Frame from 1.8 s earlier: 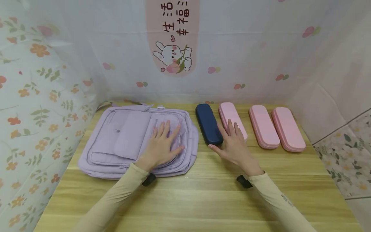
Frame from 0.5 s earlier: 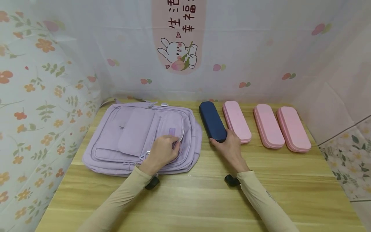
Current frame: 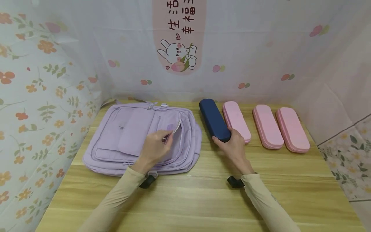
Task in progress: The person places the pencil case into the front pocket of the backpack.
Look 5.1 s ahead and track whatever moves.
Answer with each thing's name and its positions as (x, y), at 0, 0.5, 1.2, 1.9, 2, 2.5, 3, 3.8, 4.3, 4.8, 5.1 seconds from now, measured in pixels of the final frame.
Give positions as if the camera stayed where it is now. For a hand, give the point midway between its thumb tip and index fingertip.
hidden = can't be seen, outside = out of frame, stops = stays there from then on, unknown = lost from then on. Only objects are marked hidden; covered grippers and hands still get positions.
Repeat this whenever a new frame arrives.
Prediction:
navy blue pencil case: (215, 120) (204, 122) (180, 140) (168, 145) (165, 145) (160, 144) (155, 144) (159, 145) stops
left hand: (175, 134) (163, 127) (157, 122) (151, 120) (150, 120) (146, 120) (143, 121) (144, 121) stops
right hand: (223, 133) (216, 135) (198, 146) (185, 146) (183, 145) (175, 144) (168, 145) (177, 139) (205, 125) (228, 124) (236, 125)

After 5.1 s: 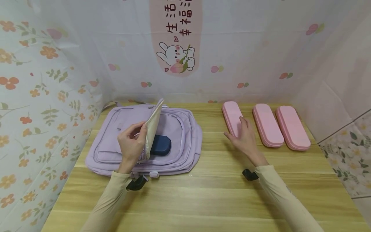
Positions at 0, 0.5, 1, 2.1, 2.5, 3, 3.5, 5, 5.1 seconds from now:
pink pencil case: (235, 120) (235, 120) (236, 121) (227, 112) (214, 113) (197, 120) (183, 127) (170, 125) (170, 125)
right hand: (235, 125) (242, 132) (245, 135) (239, 126) (229, 126) (215, 130) (203, 132) (185, 125) (184, 125)

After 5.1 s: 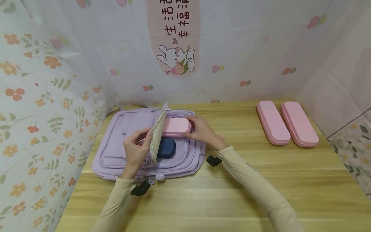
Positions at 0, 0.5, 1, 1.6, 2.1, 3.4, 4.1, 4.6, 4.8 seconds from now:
right hand: (187, 126) (180, 126) (176, 128) (182, 127) (193, 125) (249, 125) (273, 130) (278, 132) (279, 132)

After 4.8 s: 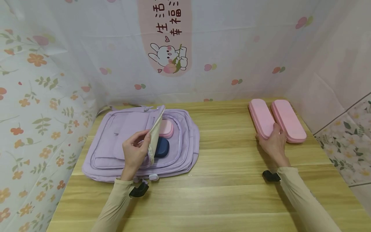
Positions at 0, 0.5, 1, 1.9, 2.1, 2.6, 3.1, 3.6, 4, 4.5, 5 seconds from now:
pink pencil case: (263, 119) (263, 118) (261, 116) (240, 111) (235, 111) (223, 113) (211, 119) (198, 127) (191, 134) (185, 143) (183, 142)
left hand: (151, 133) (150, 132) (149, 132) (149, 133) (148, 133) (149, 133) (149, 134) (149, 133) (148, 133) (143, 129) (142, 126)
right hand: (270, 130) (271, 130) (269, 130) (251, 125) (247, 125) (238, 127) (226, 132) (215, 139) (210, 144) (206, 149) (208, 144)

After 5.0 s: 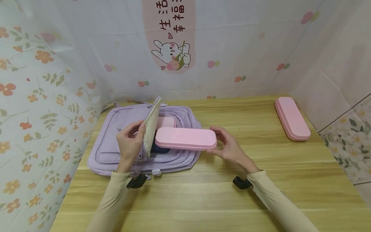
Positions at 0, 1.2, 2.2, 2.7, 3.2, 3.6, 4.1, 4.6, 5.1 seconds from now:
pink pencil case: (185, 139) (176, 140) (166, 139) (165, 138) (165, 138) (168, 139) stops
left hand: (145, 122) (152, 121) (155, 122) (157, 122) (159, 122) (159, 124) (162, 125) stops
right hand: (210, 140) (202, 141) (179, 142) (173, 141) (173, 141) (179, 137) (202, 127) (231, 122) (260, 121)

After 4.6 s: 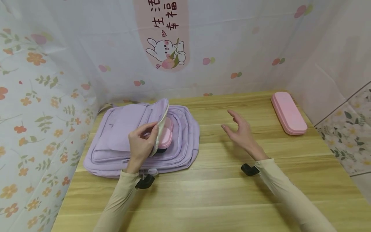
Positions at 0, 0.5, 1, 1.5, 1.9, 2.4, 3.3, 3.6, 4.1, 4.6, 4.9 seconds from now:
pink pencil case: (289, 113) (289, 113) (289, 113) (290, 112) (289, 113) (290, 112) (281, 110) (269, 109) (247, 111) (232, 111) (224, 111)
right hand: (227, 118) (257, 117) (283, 118) (299, 123) (299, 127) (301, 127) (294, 124) (284, 122) (266, 122) (255, 120) (246, 120)

